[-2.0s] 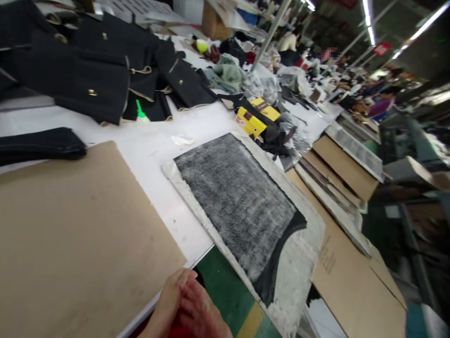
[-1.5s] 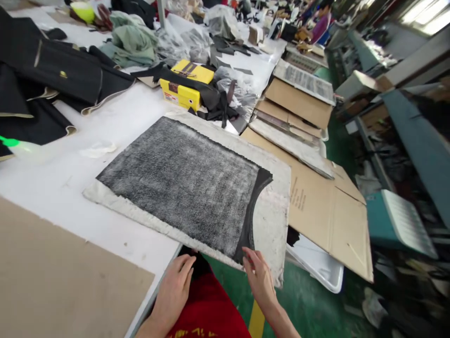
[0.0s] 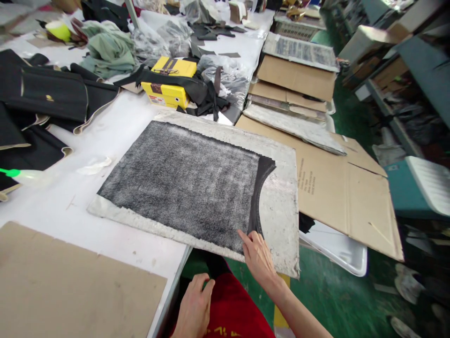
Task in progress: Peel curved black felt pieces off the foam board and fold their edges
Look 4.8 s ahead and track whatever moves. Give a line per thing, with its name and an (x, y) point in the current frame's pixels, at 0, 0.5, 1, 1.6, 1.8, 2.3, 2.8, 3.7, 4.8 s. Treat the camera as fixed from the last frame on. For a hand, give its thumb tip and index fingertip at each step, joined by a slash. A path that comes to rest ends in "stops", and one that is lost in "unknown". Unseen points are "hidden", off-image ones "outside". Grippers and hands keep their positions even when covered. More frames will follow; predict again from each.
left hand: (205, 291)/(214, 281) (200, 294)/(211, 287) (200, 293)/(210, 288) (198, 293)/(209, 289) (198, 292)/(208, 288) (197, 292)/(207, 289) (198, 293)/(206, 289) (194, 293)/(202, 289) (191, 290)/(198, 287)
right hand: (247, 243)/(238, 231) (238, 234)/(230, 224) (236, 231)/(228, 222) (230, 226)/(221, 217) (228, 224)/(220, 217) (222, 219)/(212, 211) (221, 218)/(212, 211) (212, 214)/(202, 209) (197, 206)/(184, 202)

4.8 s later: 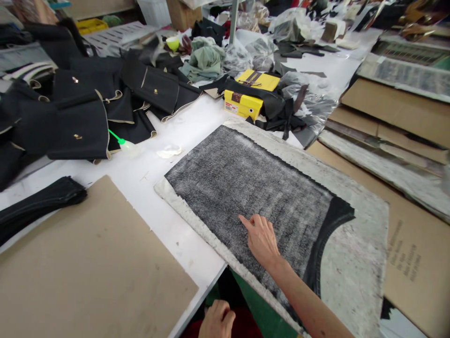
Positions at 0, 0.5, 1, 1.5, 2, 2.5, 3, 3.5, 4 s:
right hand: (254, 229)/(240, 218) (250, 227)/(238, 217) (237, 217)/(226, 208) (235, 216)/(225, 210) (242, 216)/(231, 211) (243, 215)/(233, 210) (231, 217)/(223, 210) (226, 216)/(222, 210) (225, 216)/(220, 210)

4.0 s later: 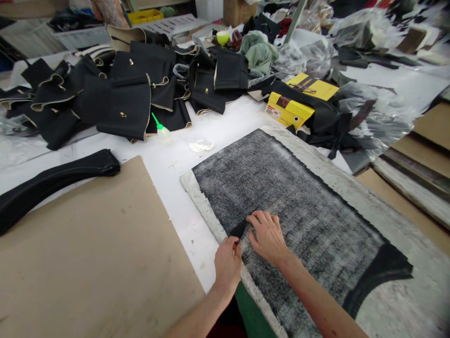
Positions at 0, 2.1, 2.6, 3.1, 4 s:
curved black felt piece: (366, 286) (366, 286) (366, 286) (366, 286) (347, 298)

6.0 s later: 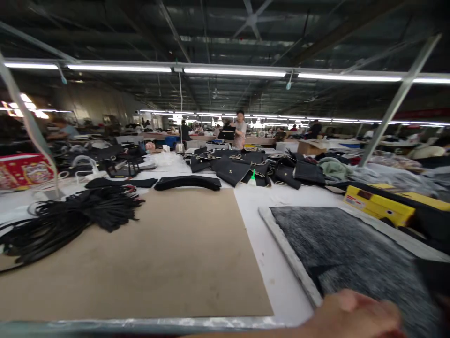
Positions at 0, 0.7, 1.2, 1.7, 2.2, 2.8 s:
curved black felt piece: hidden (318, 324) (331, 328) outside (334, 330) (339, 334)
left hand: (402, 320)/(403, 326) (187, 271)/(194, 269) (283, 312)/(293, 314) (306, 323)/(324, 324) outside outside

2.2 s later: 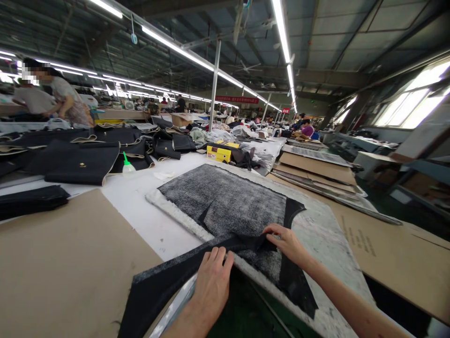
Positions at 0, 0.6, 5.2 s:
curved black felt piece: (217, 246) (219, 246) outside
right hand: (268, 235)/(263, 235) (263, 218)/(266, 224) unknown

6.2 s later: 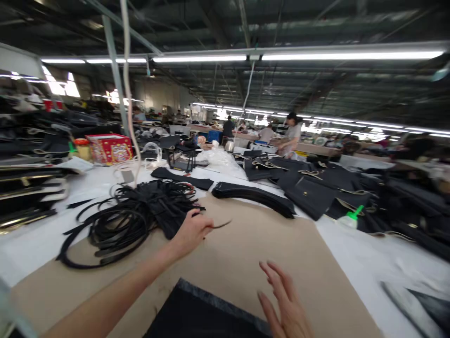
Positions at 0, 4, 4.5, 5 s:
curved black felt piece: (207, 319) (230, 336) outside outside
thin black strip: (217, 226) (235, 304) (246, 307) (266, 317)
left hand: (211, 229)/(212, 234) (182, 272)/(177, 281) (183, 274)/(178, 281) (191, 272)/(193, 273)

